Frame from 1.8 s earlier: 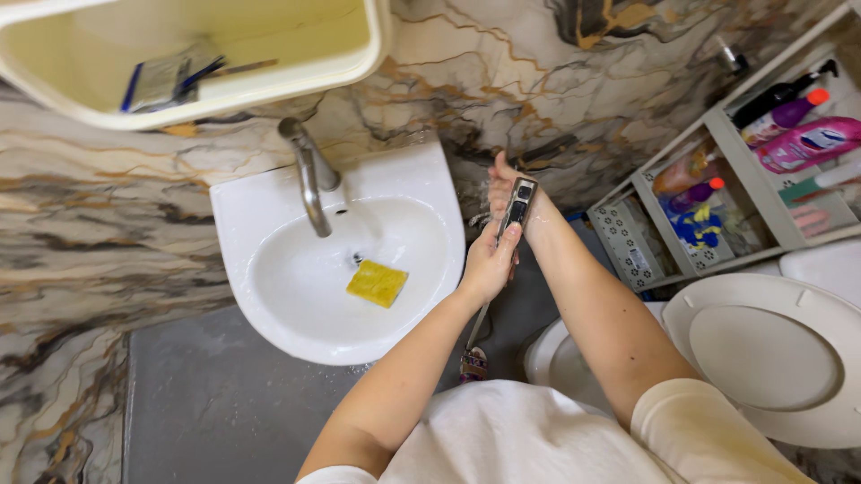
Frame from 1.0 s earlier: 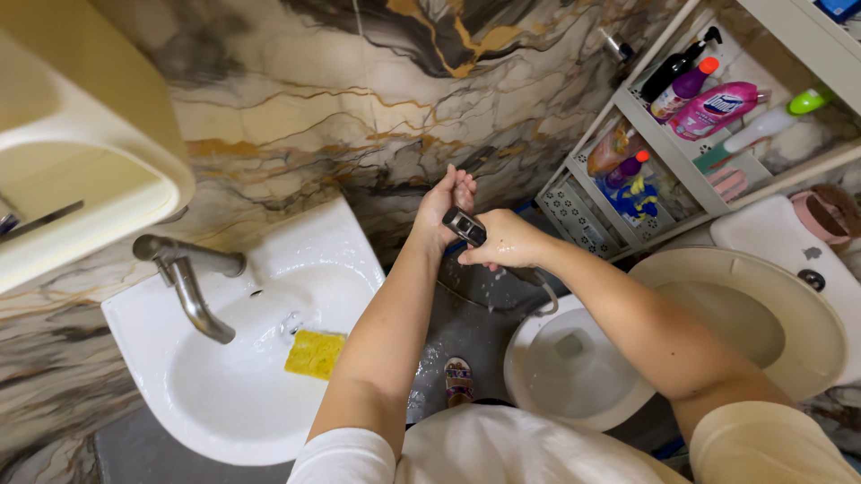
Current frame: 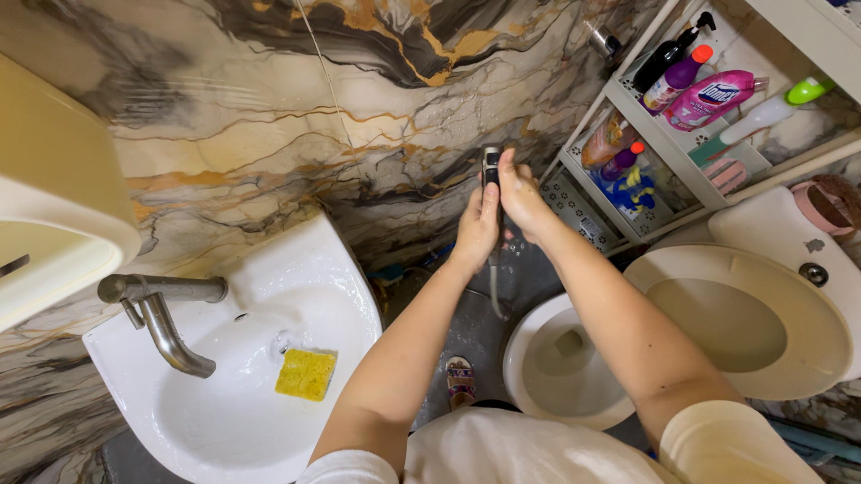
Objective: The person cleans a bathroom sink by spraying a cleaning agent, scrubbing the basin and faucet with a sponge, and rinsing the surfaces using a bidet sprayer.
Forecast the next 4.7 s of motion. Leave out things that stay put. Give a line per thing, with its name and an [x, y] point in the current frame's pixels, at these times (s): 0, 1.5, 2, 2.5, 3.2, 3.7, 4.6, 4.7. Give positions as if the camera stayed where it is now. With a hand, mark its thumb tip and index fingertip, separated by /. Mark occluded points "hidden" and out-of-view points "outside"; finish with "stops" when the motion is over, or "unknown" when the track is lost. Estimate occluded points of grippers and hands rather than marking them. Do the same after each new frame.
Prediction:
dark handheld bidet sprayer: [491, 188] [485, 229] [484, 179] [658, 51] [674, 8] hidden hidden hidden
yellow and green sponge: [305, 374] [305, 374] [305, 374] [305, 374] [305, 374] [305, 374] [307, 353] [289, 367]
left hand: [489, 187]/[502, 196] [491, 230]/[496, 243] [497, 185]/[499, 179] [535, 213]/[527, 190] [415, 250]/[414, 234] [327, 363]/[326, 349] [289, 342]/[290, 342] [275, 349]/[270, 344]
right hand: [508, 150]/[486, 177] [487, 166]/[481, 175] [482, 155]/[502, 146] [639, 49]/[663, 33] [651, 22]/outside [430, 149]/[433, 141] [294, 337]/[304, 337] [269, 356]/[287, 345]

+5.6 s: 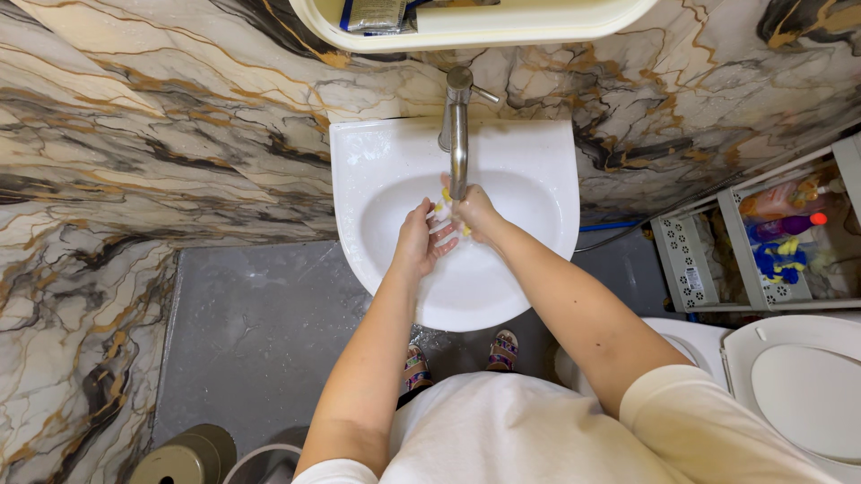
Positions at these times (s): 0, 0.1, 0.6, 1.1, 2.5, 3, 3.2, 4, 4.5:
yellow and green sponge: [456, 212] [455, 216] [464, 227] [461, 216] [456, 223] [450, 215] [454, 213] [464, 224] [463, 229]
left hand: [427, 201]/[439, 205] [430, 200]/[436, 204] [451, 214]/[440, 194] [439, 202]/[451, 209] [425, 216]/[446, 222] [423, 220]/[445, 225] [423, 212]/[448, 215] [430, 205]/[409, 214] [453, 210]/[449, 209]
right hand: [441, 177]/[442, 205] [434, 203]/[437, 211] [463, 202]/[446, 204] [443, 186]/[441, 199] [452, 191]/[446, 198] [447, 184]/[445, 212] [435, 207]/[444, 203] [449, 200]/[443, 190] [444, 191]/[440, 198]

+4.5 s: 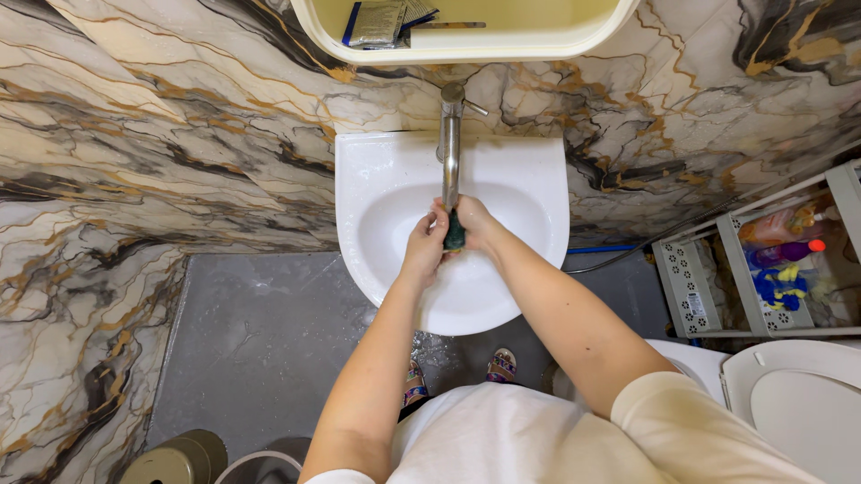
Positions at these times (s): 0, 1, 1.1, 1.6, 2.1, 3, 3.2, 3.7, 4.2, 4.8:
yellow and green sponge: [453, 231] [459, 229] [456, 234] [449, 234] [450, 219] [445, 229] [445, 225] [437, 221] [452, 236] [453, 240]
left hand: [446, 214]/[443, 215] [447, 250]/[445, 235] [446, 243]/[445, 233] [439, 238]/[437, 231] [419, 212]/[438, 225] [415, 221]/[437, 229] [416, 231]/[430, 236] [419, 218]/[439, 222] [421, 218]/[434, 224] [439, 227]/[442, 229]
right hand: [439, 197]/[435, 205] [447, 199]/[455, 221] [447, 212]/[440, 219] [442, 199]/[442, 212] [436, 217]/[437, 223] [438, 219]/[428, 206] [436, 206]/[429, 208] [425, 232]/[426, 212] [444, 214]/[443, 203] [431, 195]/[441, 219]

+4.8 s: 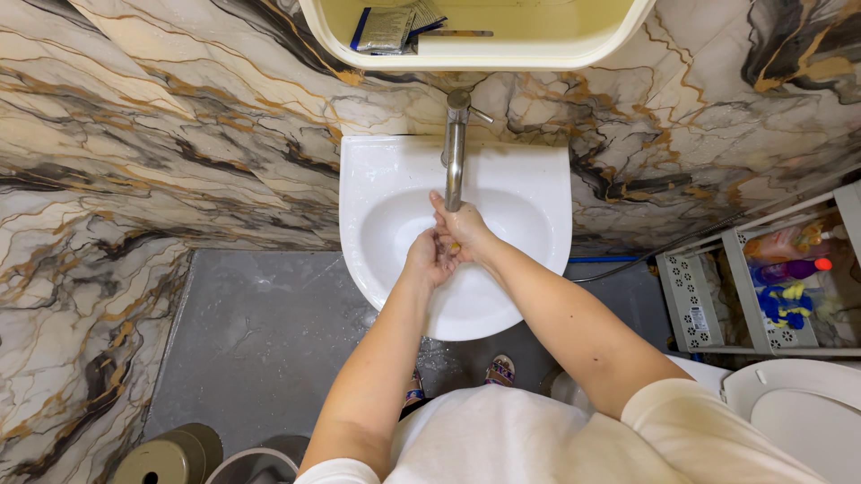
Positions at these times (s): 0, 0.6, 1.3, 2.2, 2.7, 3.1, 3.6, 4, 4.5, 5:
dark handheld bidet sprayer: hidden hidden hidden hidden outside outside outside outside [585, 199] [520, 261]
yellow and green sponge: [455, 242] [482, 232] [519, 217] outside [551, 3] stops
metal faucet lever: [482, 116] [474, 111] [454, 105] [461, 112] stops
left hand: [441, 229]/[444, 230] [489, 105]/[468, 136] [453, 139]/[452, 143] [436, 143]/[422, 135] [535, 245]/[539, 235] [662, 247]/[662, 236] [614, 260]/[608, 246] [519, 259]/[510, 251] [471, 136]/[481, 150] [439, 214]/[451, 228]
right hand: [434, 197]/[444, 220] [435, 206]/[436, 213] [499, 207]/[516, 222] [519, 34]/outside [590, 231]/[580, 210] outside outside outside [523, 221]/[541, 202] [493, 275]/[514, 257]

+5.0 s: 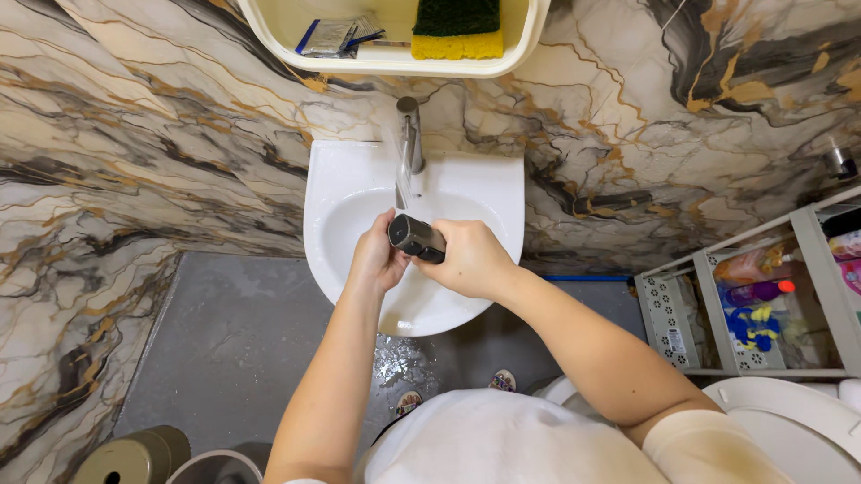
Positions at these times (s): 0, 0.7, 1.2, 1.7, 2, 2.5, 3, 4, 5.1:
dark handheld bidet sprayer: [420, 239] [414, 289] [320, 288] [289, 318] [360, 356] [507, 303] [587, 277] [526, 315] [330, 327]
left hand: [389, 213]/[398, 226] [377, 253]/[378, 269] [305, 266]/[315, 279] [296, 258]/[307, 252] [322, 284]/[357, 274] [453, 324]/[474, 328] [490, 312]/[492, 302] [460, 298]/[477, 280] [351, 253]/[319, 243]
right hand: [422, 264]/[444, 251] [426, 304]/[445, 290] [350, 306]/[366, 290] [331, 330]/[344, 315] [394, 370]/[406, 356] [508, 326]/[523, 317] [557, 285]/[563, 283] [513, 346]/[521, 340] [366, 340]/[373, 329]

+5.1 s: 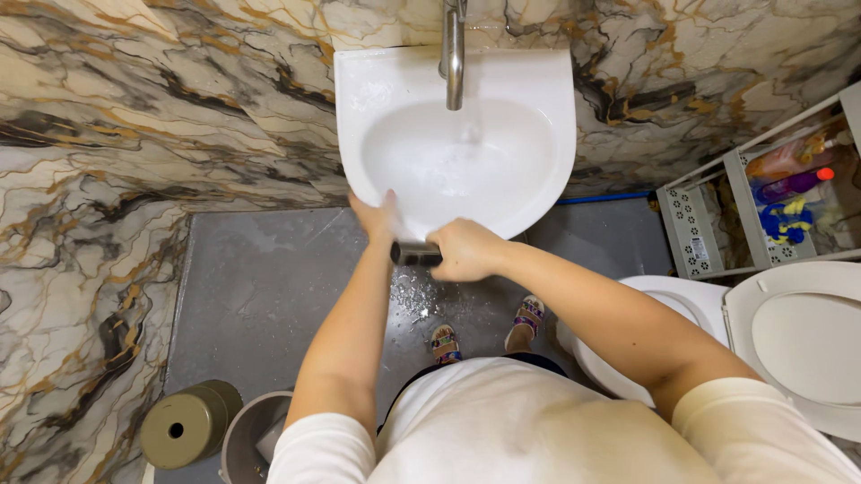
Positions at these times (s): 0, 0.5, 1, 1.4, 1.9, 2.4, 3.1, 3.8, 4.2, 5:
dark handheld bidet sprayer: [418, 254] [511, 257] [511, 238] [485, 153] [503, 131] [584, 162] [661, 166] [540, 282] [479, 296] [388, 234]
left hand: [390, 191]/[352, 185] [414, 218]/[381, 185] [489, 161]/[502, 165] [438, 155]/[445, 153] [450, 133]/[455, 136] [535, 191]/[519, 174] [565, 142]/[562, 113] [505, 283]/[506, 232] [433, 233]/[367, 228] [376, 168]/[350, 128]
right hand: [437, 272]/[441, 260] [532, 277]/[534, 263] [538, 251]/[542, 235] [508, 180]/[515, 163] [519, 148]/[531, 129] [589, 191]/[602, 175] [643, 200]/[656, 195] [559, 302]/[557, 288] [501, 312]/[502, 296] [404, 254]/[413, 242]

